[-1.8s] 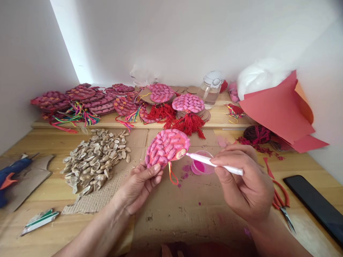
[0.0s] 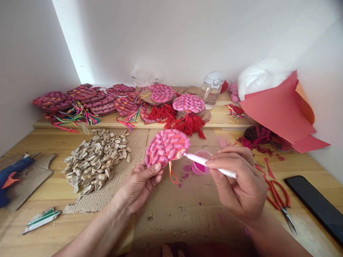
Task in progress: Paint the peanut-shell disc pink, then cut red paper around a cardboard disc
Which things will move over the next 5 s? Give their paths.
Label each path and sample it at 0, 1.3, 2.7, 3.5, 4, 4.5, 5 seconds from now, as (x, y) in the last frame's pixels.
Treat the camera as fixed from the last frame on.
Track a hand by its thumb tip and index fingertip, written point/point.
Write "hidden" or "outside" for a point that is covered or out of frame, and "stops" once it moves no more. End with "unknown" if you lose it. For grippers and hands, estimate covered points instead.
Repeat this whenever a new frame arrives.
white paint brush pen: (210, 165) (215, 161) (222, 160) (219, 163) (208, 166) (214, 163) (205, 168)
left hand: (159, 166)/(158, 162) (162, 166)/(157, 161) (163, 165)/(155, 151) (165, 167)/(156, 151) (166, 171)/(158, 156) stops
right hand: (213, 166)/(210, 165) (218, 166)/(215, 162) (220, 158)/(218, 157) (220, 165)/(217, 160) (209, 167)/(206, 163) (215, 163)/(212, 161) (207, 169)/(203, 166)

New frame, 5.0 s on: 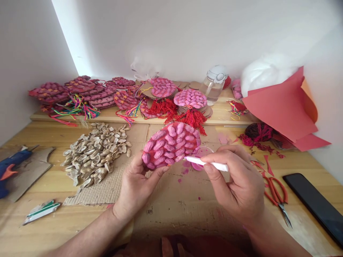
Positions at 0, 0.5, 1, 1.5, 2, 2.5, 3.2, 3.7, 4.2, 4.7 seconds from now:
pink peanut-shell disc: (171, 145) (171, 145) (169, 142) (169, 142) (166, 140) stops
white paint brush pen: (206, 163) (209, 163) (215, 158) (215, 157) (217, 156) (217, 157) (217, 156) (216, 158) (207, 163) (205, 164)
left hand: (168, 167)/(159, 151) (166, 167)/(157, 151) (165, 165)/(157, 150) (166, 165)/(158, 150) (164, 161)/(158, 150) (165, 160)/(158, 151) (165, 161)/(158, 151) (164, 161)/(157, 150) (166, 162)/(155, 145) (166, 163)/(155, 145)
right hand: (208, 164)/(205, 162) (212, 164)/(208, 160) (217, 160)/(214, 156) (215, 159)/(212, 156) (219, 159)/(217, 154) (220, 159)/(217, 155) (219, 159)/(216, 154) (216, 161)/(214, 157) (208, 166)/(205, 162) (208, 166)/(204, 163)

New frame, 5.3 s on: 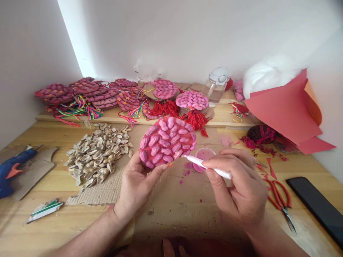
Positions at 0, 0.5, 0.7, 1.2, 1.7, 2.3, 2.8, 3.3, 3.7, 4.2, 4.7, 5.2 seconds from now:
white paint brush pen: (208, 166) (213, 162) (209, 166) (210, 165) (210, 164) (207, 165) (214, 162) (207, 161) (220, 164) (199, 171) (197, 173) (201, 173)
left hand: (168, 165)/(157, 147) (165, 162)/(158, 148) (166, 161)/(159, 152) (165, 160)/(159, 155) (166, 161)/(159, 156) (165, 161)/(159, 156) (165, 161)/(159, 156) (166, 160)/(159, 152) (168, 162)/(160, 152) (168, 163)/(161, 152) (169, 164)/(161, 156) (169, 164)/(162, 156)
right hand: (211, 168)/(207, 165) (213, 166)/(210, 162) (212, 167)/(209, 164) (212, 167)/(207, 164) (211, 167)/(207, 164) (210, 168)/(206, 165) (216, 164)/(213, 162) (207, 160)/(205, 161) (219, 165)/(216, 160) (201, 172)/(195, 170) (198, 175)/(193, 173) (202, 175)/(197, 172)

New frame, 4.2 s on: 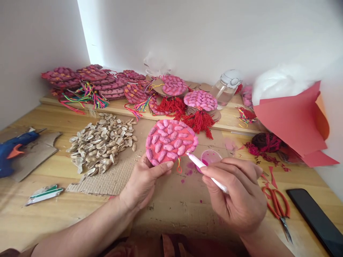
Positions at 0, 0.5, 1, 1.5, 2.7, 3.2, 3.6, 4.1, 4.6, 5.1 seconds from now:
white paint brush pen: (207, 172) (205, 174) (209, 174) (205, 174) (209, 173) (213, 171) (216, 168) (212, 171) (217, 169) (208, 174)
right hand: (209, 174)/(204, 171) (206, 176)/(200, 173) (210, 176)/(205, 173) (207, 175)/(201, 174) (212, 173)/(208, 173) (214, 171)/(211, 169) (215, 169)/(212, 166) (214, 171)/(212, 168) (217, 169)/(214, 167) (208, 175)/(204, 173)

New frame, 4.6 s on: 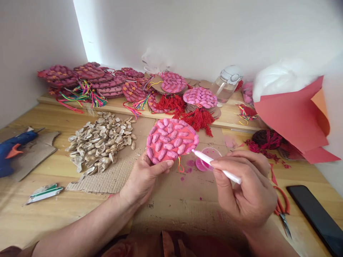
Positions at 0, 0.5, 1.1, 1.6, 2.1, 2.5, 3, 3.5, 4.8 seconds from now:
white paint brush pen: (217, 166) (207, 171) (206, 171) (211, 169) (214, 167) (210, 171) (215, 168) (216, 168) (209, 170)
right hand: (216, 167)/(214, 164) (207, 172)/(203, 170) (207, 173)/(202, 170) (211, 171)/(207, 169) (214, 167)/(210, 166) (212, 172)/(208, 170) (217, 168)/(213, 167) (217, 169)/(213, 168) (212, 171)/(208, 169)

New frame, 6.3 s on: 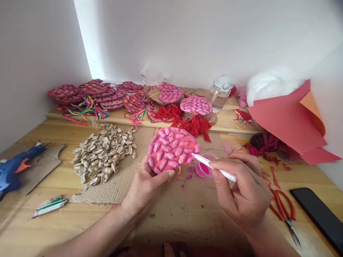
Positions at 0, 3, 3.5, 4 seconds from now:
pink peanut-shell disc: (173, 149) (13, 186) (24, 173) (93, 159)
white paint brush pen: (214, 166) (214, 174) stops
left hand: (176, 170)/(164, 150) (2, 220)/(2, 198) (21, 203)/(11, 190) (85, 187)/(79, 172)

